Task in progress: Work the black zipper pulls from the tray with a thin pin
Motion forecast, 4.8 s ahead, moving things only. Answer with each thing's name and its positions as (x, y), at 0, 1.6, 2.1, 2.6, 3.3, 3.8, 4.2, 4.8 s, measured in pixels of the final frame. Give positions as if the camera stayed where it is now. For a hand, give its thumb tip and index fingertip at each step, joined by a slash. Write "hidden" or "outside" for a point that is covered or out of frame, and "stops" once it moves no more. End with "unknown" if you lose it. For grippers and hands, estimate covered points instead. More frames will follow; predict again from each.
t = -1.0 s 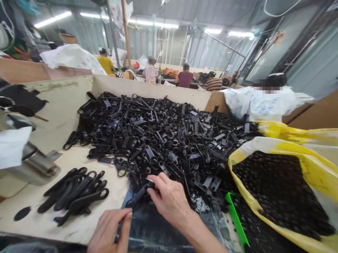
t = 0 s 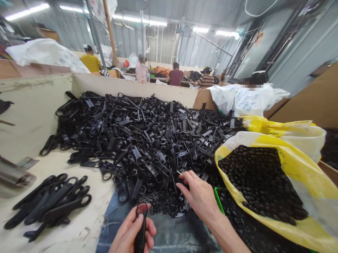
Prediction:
thin metal pin tool: (181, 175) (169, 235) (174, 243) (179, 251) (167, 244) (160, 245) (160, 229) (159, 209)
black zipper pull: hidden (159, 236) (159, 245) outside outside outside (137, 244) (127, 223)
right hand: (183, 181)/(182, 180) (168, 235)/(161, 234) unknown

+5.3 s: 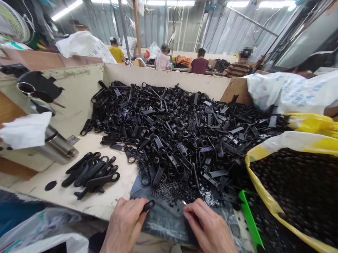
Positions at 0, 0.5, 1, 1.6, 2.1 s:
thin metal pin tool: (186, 205) (180, 208) (176, 208) (178, 211) (192, 201)
black zipper pull: (148, 207) (137, 206) (153, 210) (150, 224) (139, 221)
left hand: (143, 206)/(148, 209) (148, 201)/(148, 206) (155, 208)/(157, 209) (158, 219)/(158, 223) (151, 214)/(146, 228)
right hand: (187, 211)/(184, 216) (179, 211)/(178, 216) (178, 211)/(173, 213) (160, 215)/(163, 224) (181, 199)/(178, 205)

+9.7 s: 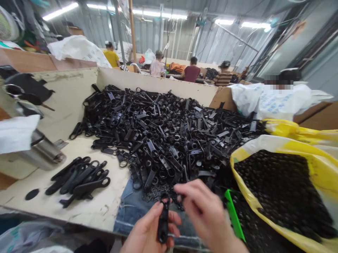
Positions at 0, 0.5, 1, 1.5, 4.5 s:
black zipper pull: (164, 219) (146, 205) (159, 212) (156, 209) (97, 182)
left hand: (163, 204)/(169, 203) (156, 202)/(146, 190) (155, 207)/(158, 196) (158, 206)/(158, 196) unknown
right hand: (185, 193)/(174, 187) (166, 230)/(160, 215) (166, 229)/(161, 215) (161, 235)/(156, 215) (173, 200)/(173, 200)

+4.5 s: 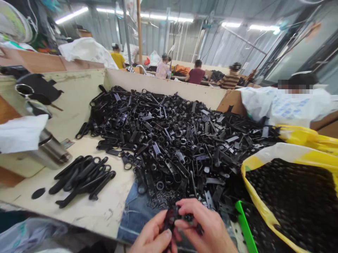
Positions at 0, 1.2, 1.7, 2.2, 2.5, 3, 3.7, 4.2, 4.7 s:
thin metal pin tool: (194, 223) hidden hidden outside (183, 239) (178, 250) (168, 215) (187, 223) (187, 229)
black zipper pull: (170, 222) (169, 245) outside outside outside outside (157, 219) (159, 225) (151, 228)
right hand: (182, 211)/(182, 210) outside/(171, 241) unknown

